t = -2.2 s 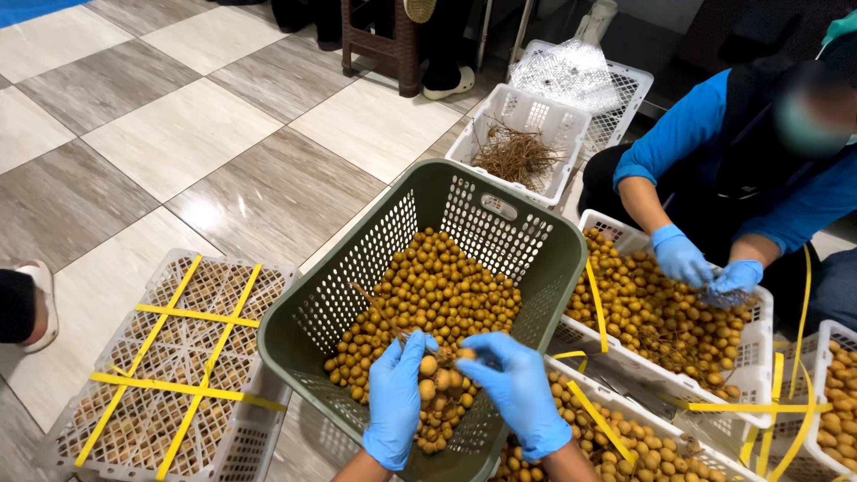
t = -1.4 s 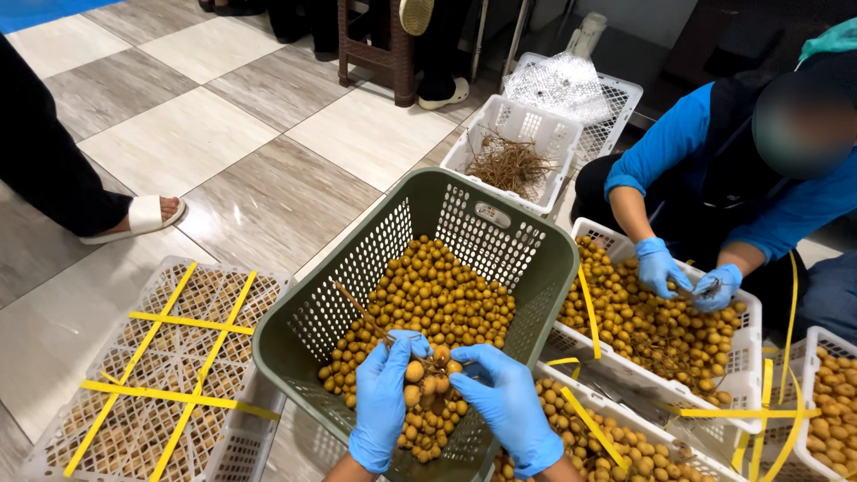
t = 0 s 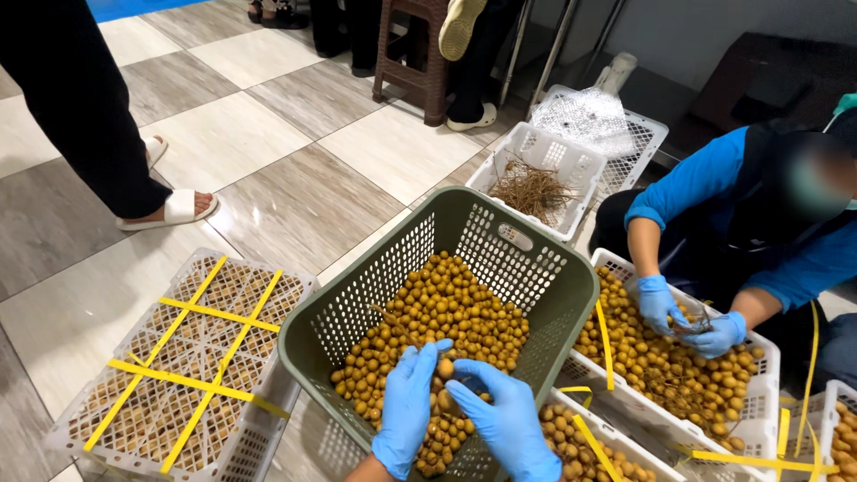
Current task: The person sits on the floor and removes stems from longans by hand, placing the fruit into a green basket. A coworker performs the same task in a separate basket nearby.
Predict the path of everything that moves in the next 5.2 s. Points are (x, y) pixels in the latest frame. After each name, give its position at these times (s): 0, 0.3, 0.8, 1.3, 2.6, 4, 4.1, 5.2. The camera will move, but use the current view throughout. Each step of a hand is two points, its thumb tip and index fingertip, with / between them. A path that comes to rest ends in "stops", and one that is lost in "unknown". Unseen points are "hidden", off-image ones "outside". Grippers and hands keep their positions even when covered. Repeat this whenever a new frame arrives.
longan bunch on a branch: (443, 382) (454, 393) (449, 386) (438, 382) (449, 378) (459, 390) (456, 391) (445, 397)
left hand: (427, 348)/(449, 347) (452, 362)/(459, 366) (444, 359)/(441, 378) (428, 350)/(440, 349) (435, 349)/(446, 354) (461, 377)/(465, 382) (459, 376)/(466, 380) (441, 363)/(448, 371)
right hand: (453, 388)/(460, 368) (459, 385)/(467, 364) (470, 361)/(484, 357) (438, 408)/(445, 379) (471, 389)/(478, 358) (472, 383)/(483, 360) (473, 387)/(481, 365) (455, 393)/(459, 377)

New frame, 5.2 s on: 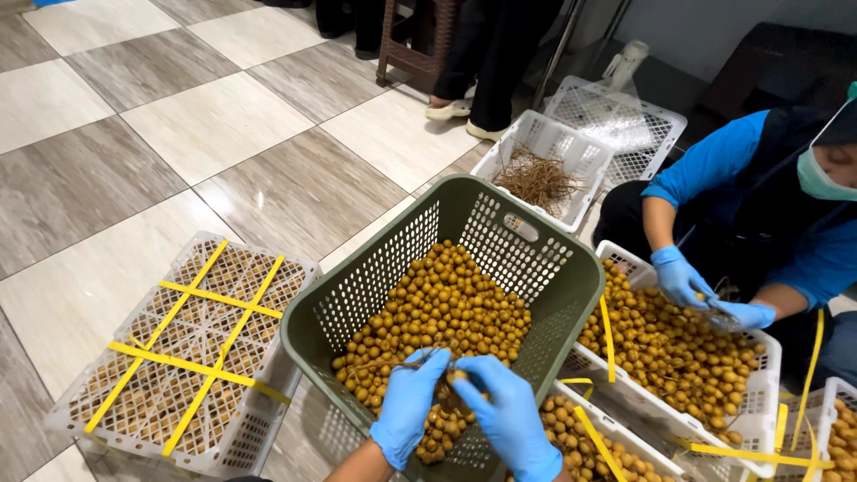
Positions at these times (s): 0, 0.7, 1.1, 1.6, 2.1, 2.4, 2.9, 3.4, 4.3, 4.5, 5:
longan bunch on a branch: (447, 387) (455, 381) (461, 380) (451, 378) (464, 384) (456, 377) (458, 374) (464, 377) (455, 347) (455, 346) (467, 374)
left hand: (443, 353)/(450, 361) (453, 361)/(458, 367) (463, 367)/(459, 370) (444, 354)/(443, 359) (458, 363)/(453, 365) (444, 350)/(440, 355) (456, 358)/(458, 361) (444, 356)/(448, 365) (466, 358)/(458, 360) unknown
right hand: (457, 383)/(461, 367) (457, 391)/(466, 364) (472, 386)/(478, 367) (464, 401)/(460, 369) (473, 378)/(485, 365) (492, 357)/(495, 342) (463, 389)/(471, 364) (487, 359)/(497, 334) (460, 362)/(458, 341) (466, 357)/(464, 336) (473, 356)/(475, 337)

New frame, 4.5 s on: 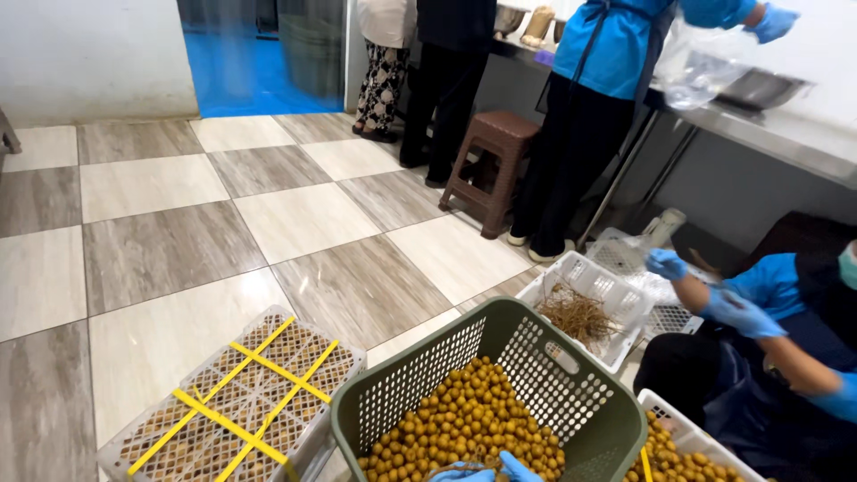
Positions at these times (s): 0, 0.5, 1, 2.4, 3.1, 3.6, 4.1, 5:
longan bunch on a branch: (485, 470) outside outside (486, 476) (480, 468) (498, 480) (481, 469) (475, 479)
right hand: outside/(495, 460) outside/(507, 461) outside/(501, 474) outside/(487, 473) outside/(502, 474) outside/(523, 479) outside/(516, 470) outside

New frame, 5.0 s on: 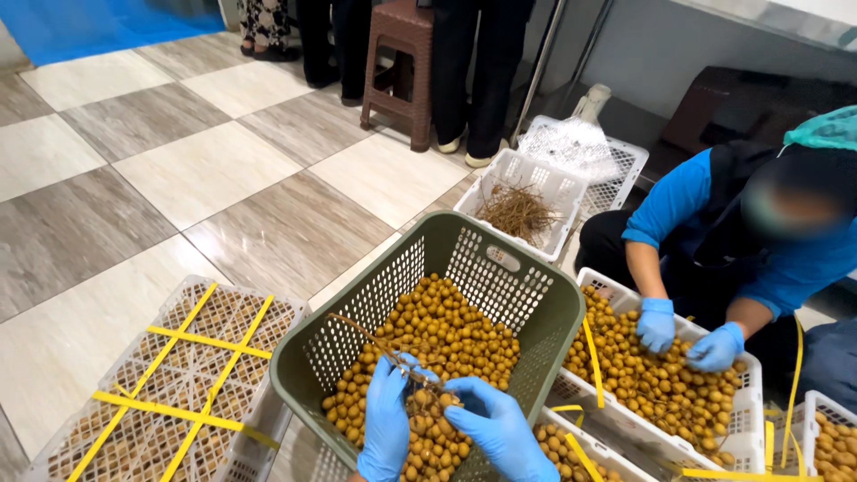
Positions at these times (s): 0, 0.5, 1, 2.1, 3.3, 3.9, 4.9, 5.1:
longan bunch on a branch: (426, 396) (436, 398) (426, 395) (427, 388) (431, 393) (436, 379) (433, 382) (442, 385)
left hand: (403, 374)/(417, 371) (415, 383)/(426, 377) (401, 369)/(410, 361) (400, 379)/(410, 358) (408, 384)/(419, 371) (406, 371)/(415, 363) (421, 374)/(425, 358) (430, 382)/(434, 365)
right hand: (450, 413)/(447, 393) (459, 406)/(461, 388) (474, 386)/(468, 365) (453, 407)/(459, 394) (451, 402)/(446, 394) (465, 395)/(468, 384) (448, 411)/(450, 394) (453, 405)/(457, 399)

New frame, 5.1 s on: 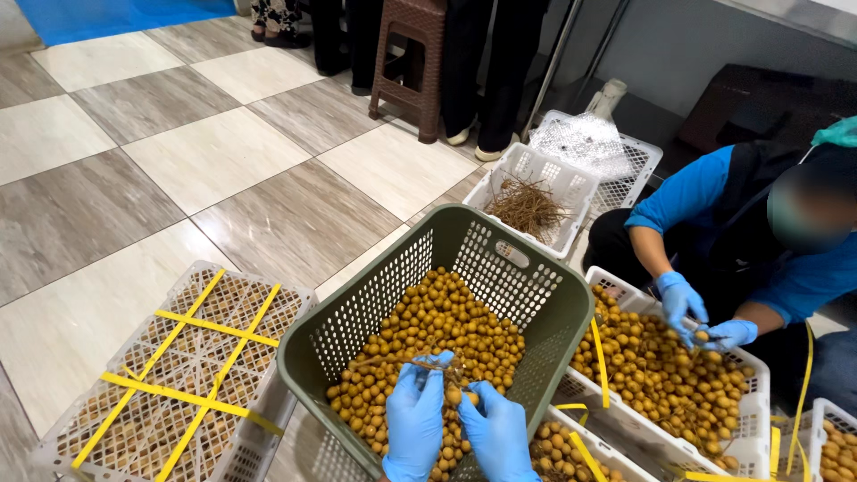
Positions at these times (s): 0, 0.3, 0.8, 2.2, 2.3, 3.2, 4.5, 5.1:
longan bunch on a branch: (449, 378) (449, 377) (425, 362) (443, 378) (446, 376) (427, 362) hidden hidden
left hand: (437, 374)/(441, 357) (436, 371)/(441, 357) (412, 353)/(414, 349) (431, 373)/(434, 379) (439, 369)/(442, 371) (411, 351)/(418, 356) (447, 337)/(447, 333) (474, 344)/(479, 339)
right hand: (458, 398)/(462, 392) (457, 393)/(459, 404) (456, 392)/(454, 380) (451, 404)/(466, 382) (454, 404)/(469, 388) (463, 396)/(459, 385) (578, 233)/(570, 235) (567, 456)/(567, 444)

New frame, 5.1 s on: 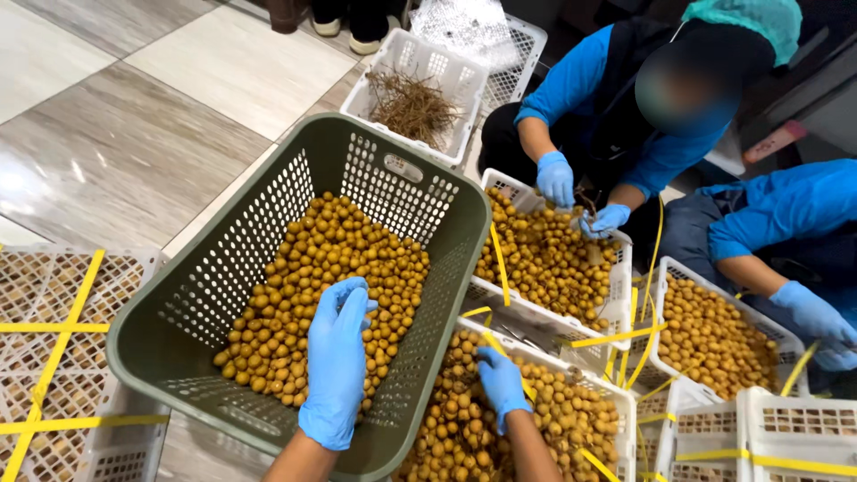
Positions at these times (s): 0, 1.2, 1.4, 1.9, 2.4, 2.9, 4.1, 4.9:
longan bunch on a branch: (471, 408) (471, 408) (471, 408) (492, 404) (498, 395) (536, 442) (332, 373) (280, 401)
left hand: (358, 293)/(366, 283) (350, 299)/(353, 286) (353, 300)/(357, 288) (368, 305)/(371, 292) (428, 342)/(424, 327) (528, 439)/(534, 393) (345, 346)/(357, 360) (374, 350)/(370, 363)
right hand: (479, 361)/(478, 350) (474, 355)/(479, 339) (475, 350)/(478, 340) (514, 348)/(518, 349) (538, 345)/(533, 345) (572, 379)/(554, 373) (372, 307)/(342, 305) (378, 287)/(383, 298)

